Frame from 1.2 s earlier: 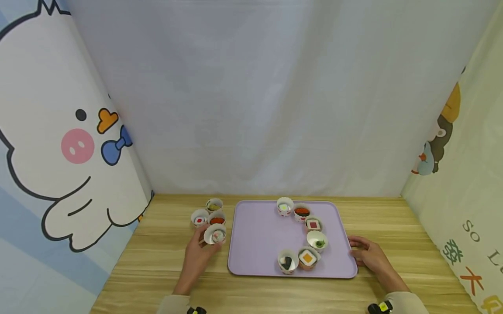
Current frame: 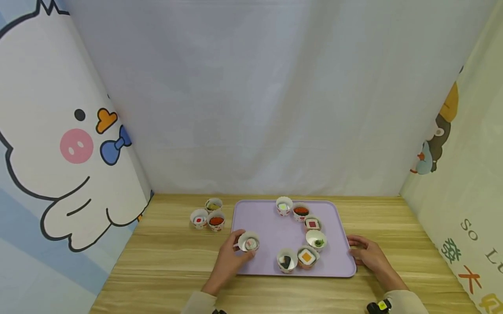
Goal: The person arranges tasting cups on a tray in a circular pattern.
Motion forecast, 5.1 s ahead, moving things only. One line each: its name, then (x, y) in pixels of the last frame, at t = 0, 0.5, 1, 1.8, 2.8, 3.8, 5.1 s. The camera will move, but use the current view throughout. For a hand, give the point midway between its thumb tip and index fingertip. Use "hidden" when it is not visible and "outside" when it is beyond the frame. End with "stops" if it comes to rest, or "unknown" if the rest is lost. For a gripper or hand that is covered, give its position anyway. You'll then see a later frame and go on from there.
paper cup with pink-and-white sushi: (248, 242) (258, 249) (265, 253) stops
left hand: (248, 237) (257, 242) (263, 245) (264, 245) (243, 229) (214, 221) (198, 212)

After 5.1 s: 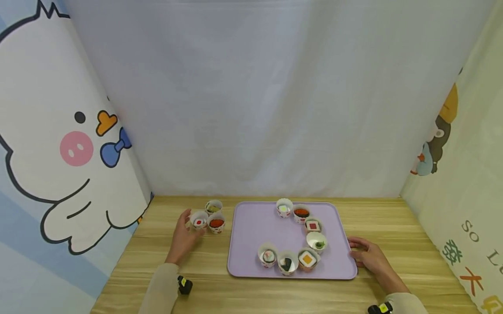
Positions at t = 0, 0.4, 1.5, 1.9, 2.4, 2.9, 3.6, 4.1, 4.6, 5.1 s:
paper cup with red-centered sushi roll: (199, 221) (198, 220) (196, 221) (199, 223) (207, 225) (223, 227) (243, 233) (249, 234) (255, 236) (258, 237)
left hand: (198, 214) (199, 213) (199, 214) (201, 217) (209, 219) (224, 221) (243, 227) (249, 228) (255, 230) (256, 231)

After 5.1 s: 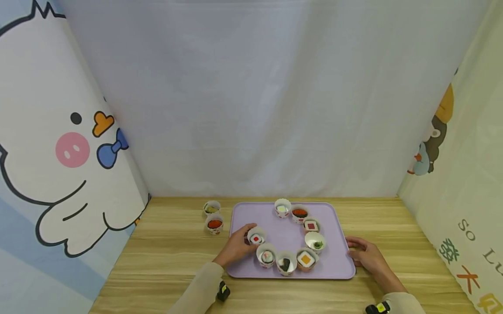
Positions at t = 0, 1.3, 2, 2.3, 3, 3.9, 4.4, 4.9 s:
left hand: (255, 231) (246, 224) (231, 219) (224, 217) (208, 214) (210, 215) (212, 217) (214, 217)

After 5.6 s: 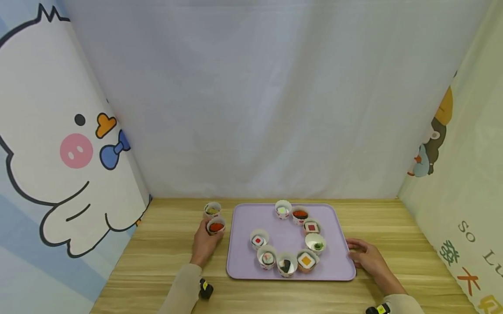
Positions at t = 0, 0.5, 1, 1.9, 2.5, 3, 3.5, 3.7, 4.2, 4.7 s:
paper cup with red roe sushi: (216, 227) (221, 223) (232, 219) (252, 219) (259, 220) (260, 222) stops
left hand: (217, 220) (222, 218) (232, 213) (251, 214) (258, 214) (259, 216) (259, 216) (257, 215) (251, 213) (239, 208)

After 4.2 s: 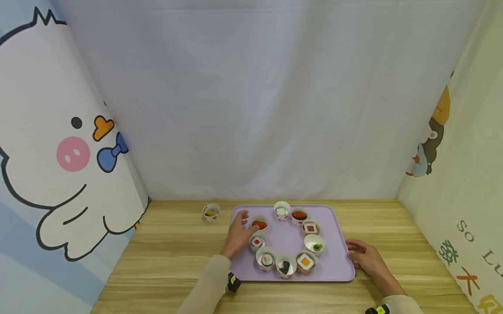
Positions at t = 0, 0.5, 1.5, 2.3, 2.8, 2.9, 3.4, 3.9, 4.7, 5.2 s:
paper cup with yellow-green sushi: (211, 213) (211, 213) (211, 213) (211, 211) (212, 211) (212, 211) (223, 208) (237, 207) (255, 203) (261, 202)
left hand: (250, 214) (238, 209) (209, 203) (211, 205) (213, 207) (213, 207) (223, 204) (236, 201) (254, 198) (259, 198)

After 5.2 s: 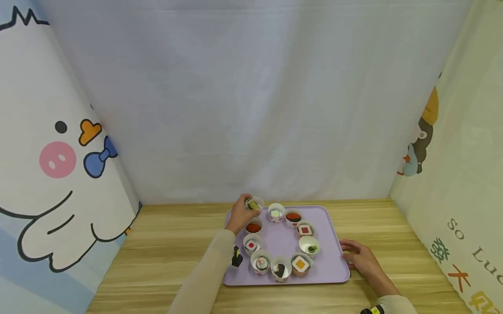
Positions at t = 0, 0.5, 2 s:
paper cup with yellow-green sushi: (255, 205) (259, 208) (260, 216)

